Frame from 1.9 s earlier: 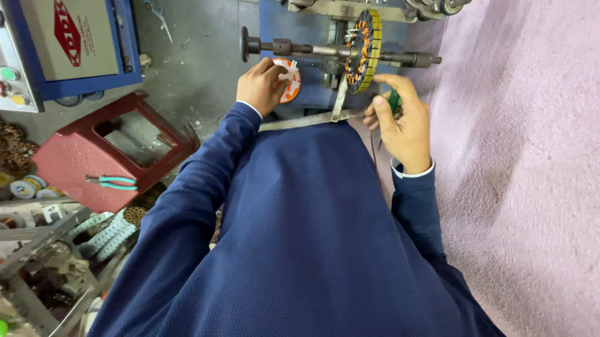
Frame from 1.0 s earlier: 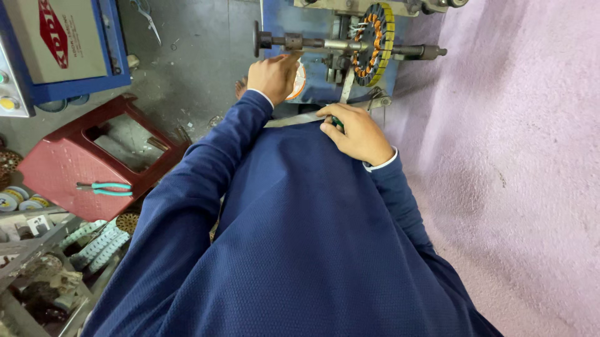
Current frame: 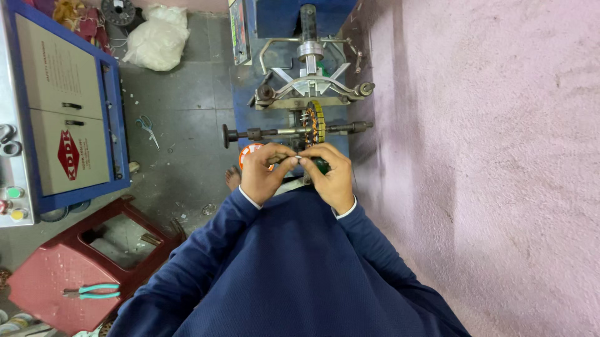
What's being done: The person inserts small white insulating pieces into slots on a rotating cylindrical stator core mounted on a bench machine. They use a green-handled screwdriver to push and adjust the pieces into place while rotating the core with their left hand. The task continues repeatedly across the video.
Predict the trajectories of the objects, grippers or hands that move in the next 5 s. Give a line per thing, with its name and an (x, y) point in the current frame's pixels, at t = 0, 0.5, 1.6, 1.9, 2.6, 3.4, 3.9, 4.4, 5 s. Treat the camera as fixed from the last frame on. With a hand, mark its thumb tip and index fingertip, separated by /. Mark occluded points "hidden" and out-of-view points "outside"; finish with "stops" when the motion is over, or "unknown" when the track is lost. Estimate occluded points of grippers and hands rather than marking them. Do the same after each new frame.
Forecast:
green-handled screwdriver: (321, 166) (326, 166) (346, 150) (347, 150) (336, 150) (340, 126) stops
yellow stator core with copper windings: (314, 124) (314, 124) (315, 132) (316, 130) (315, 130) (310, 130) stops
small white insulating piece: (298, 158) (311, 163) (324, 136) (324, 135) (322, 134) (317, 137) hidden hidden hidden
left hand: (296, 161)/(292, 154) (309, 166)/(307, 159) (306, 141)/(323, 112) (307, 142)/(320, 119) (308, 136)/(318, 120) (304, 146)/(318, 115) stops
right hand: (302, 159)/(303, 153) (314, 161)/(316, 157) (327, 138)/(332, 133) (326, 138)/(331, 132) (322, 139)/(325, 133) (320, 138)/(320, 129) stops

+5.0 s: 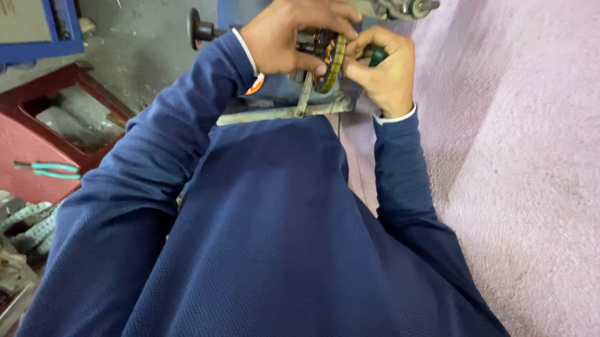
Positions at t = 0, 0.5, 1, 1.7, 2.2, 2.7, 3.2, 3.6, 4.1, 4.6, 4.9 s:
green-handled screwdriver: (374, 56) (375, 50) (372, 56) (391, 72) (380, 69) (397, 86) (383, 79) (410, 78) (391, 63) (400, 62) (385, 52)
yellow stator core with copper windings: (331, 52) (329, 55) (332, 54) (341, 52) (339, 54) (339, 53) (345, 59) (352, 57) (351, 55) (352, 51) (352, 49)
left hand: (319, 76)/(349, 35) (319, 76)/(349, 39) (327, 56)/(349, 34) (321, 50)/(351, 28) (326, 49)/(351, 28) (325, 48)/(333, 19) (324, 62)/(344, 35) (332, 57)/(351, 33) (333, 57)/(349, 33) (325, 58)/(352, 30) (331, 55)/(351, 31)
right hand: (343, 60)/(351, 53) (338, 61)/(348, 53) (336, 56)/(347, 46) (397, 71)/(418, 64) (366, 61)/(413, 52) (378, 77)/(439, 90) (368, 73)/(408, 84) (391, 69)/(443, 76) (371, 59)/(404, 55) (373, 66)/(380, 57) (352, 59)/(363, 54)

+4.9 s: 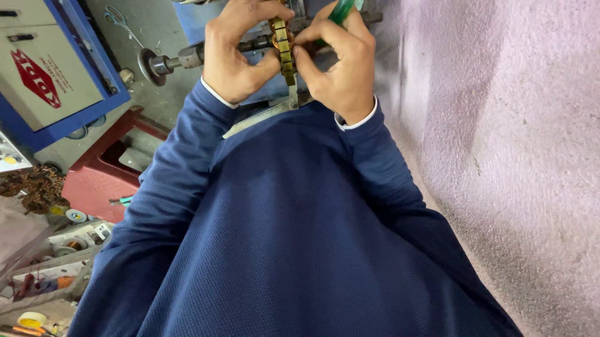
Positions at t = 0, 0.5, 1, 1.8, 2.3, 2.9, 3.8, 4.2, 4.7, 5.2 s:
green-handled screwdriver: (330, 26) (330, 30) (329, 38) (330, 47) (357, 42) (365, 91) (293, 135) (300, 136) (332, 117) (337, 118)
yellow stator core with copper windings: (283, 43) (286, 47) (287, 50) (291, 28) (287, 23) (305, 32) stops
small white insulating piece: hidden hidden hidden hidden hidden hidden (264, 114) (274, 126) (297, 113) (305, 103)
left hand: (275, 52)/(281, 20) (277, 54)/(286, 21) (279, 59)/(288, 25) (290, 64)/(275, 3) (285, 54)/outside (242, 78)/(232, 73) (262, 113)/(264, 103) (274, 126)/(271, 117) (289, 125)/(290, 111) (300, 109)/(297, 97)
right hand: (297, 49)/(304, 40) (301, 45)/(306, 41) (304, 47)/(305, 35) (300, 60)/(304, 47) (345, 48)/(342, 39) (365, 74)/(381, 58) (270, 123)/(271, 114) (279, 128)/(280, 123) (307, 112)/(306, 102) (311, 103)/(314, 98)

